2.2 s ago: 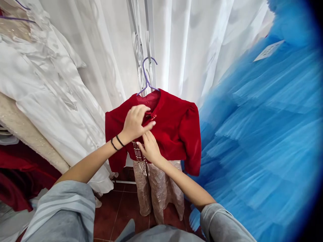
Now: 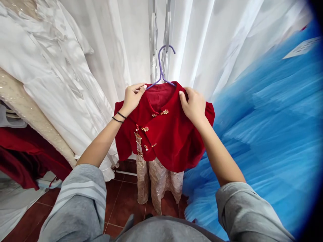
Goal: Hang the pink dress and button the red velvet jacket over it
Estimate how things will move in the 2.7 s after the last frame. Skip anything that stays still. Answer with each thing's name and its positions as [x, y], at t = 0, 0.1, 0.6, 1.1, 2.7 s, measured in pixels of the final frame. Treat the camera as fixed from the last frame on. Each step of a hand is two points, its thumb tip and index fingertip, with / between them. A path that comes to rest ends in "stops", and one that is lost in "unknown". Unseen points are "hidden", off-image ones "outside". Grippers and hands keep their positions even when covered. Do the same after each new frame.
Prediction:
red velvet jacket: [164, 129] [161, 128] [161, 124] [160, 126] [158, 125]
left hand: [146, 86]/[147, 86] [147, 96]/[146, 83] [159, 113]/[158, 113] [158, 111]/[159, 109] [137, 128]/[136, 128]
right hand: [181, 92]/[181, 92] [179, 102]/[182, 94] [168, 133]/[170, 132] [165, 136]/[169, 132] [188, 154]/[196, 153]

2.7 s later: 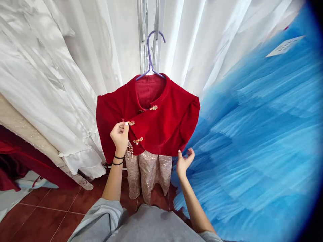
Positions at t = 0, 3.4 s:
red velvet jacket: [149, 120] [148, 203]
left hand: [127, 122]/[126, 123] [98, 112]/[91, 101]
right hand: [177, 148]/[185, 147] [174, 142]/[173, 145]

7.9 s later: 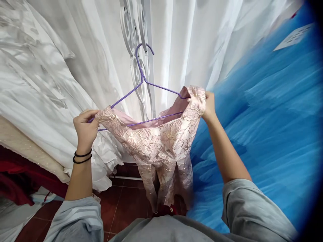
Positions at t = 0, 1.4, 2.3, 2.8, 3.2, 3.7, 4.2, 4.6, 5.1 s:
red velvet jacket: [164, 210] [164, 210] [164, 210] [153, 203] [147, 198] [134, 223] [130, 191] [118, 228] hidden
pink brocade dress: [160, 148] [153, 153] stops
left hand: [104, 115]/[102, 113] [115, 103]/[116, 106] [135, 169]/[136, 171] unknown
right hand: [187, 93]/[191, 99] [174, 97]/[175, 100] [166, 177]/[165, 178] unknown

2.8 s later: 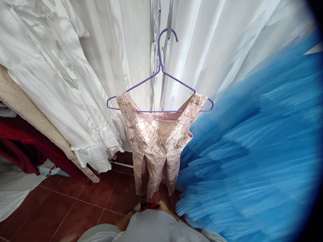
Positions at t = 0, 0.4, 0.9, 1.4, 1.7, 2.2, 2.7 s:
red velvet jacket: [154, 187] [148, 181] [155, 187] [154, 163] [152, 185] [151, 227] [183, 209]

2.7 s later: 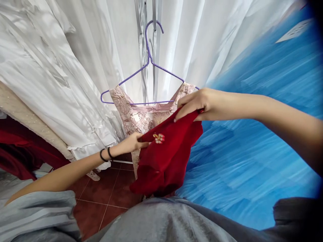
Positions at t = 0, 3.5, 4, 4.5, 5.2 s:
red velvet jacket: [167, 153] [161, 115] [151, 102] [148, 88] [151, 95]
right hand: [182, 120]/[179, 128] [170, 109]/[172, 110] [186, 94]/[184, 92] [197, 65]/[197, 64] [175, 107]/[171, 108]

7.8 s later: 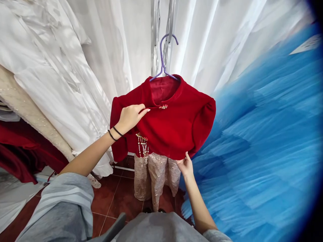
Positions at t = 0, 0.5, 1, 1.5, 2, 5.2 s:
red velvet jacket: [163, 122] [161, 120] [160, 123] [160, 124] [160, 121] [159, 211]
left hand: [148, 109]/[143, 112] [147, 110]/[144, 110] [158, 91]/[158, 93] [154, 91]/[155, 92] [137, 116]/[136, 115] [116, 112]/[109, 102]
right hand: [182, 149]/[182, 149] [177, 152]/[182, 159] [168, 98]/[163, 98] [164, 97]/[160, 96] [160, 93]/[157, 95] [187, 136]/[186, 137]

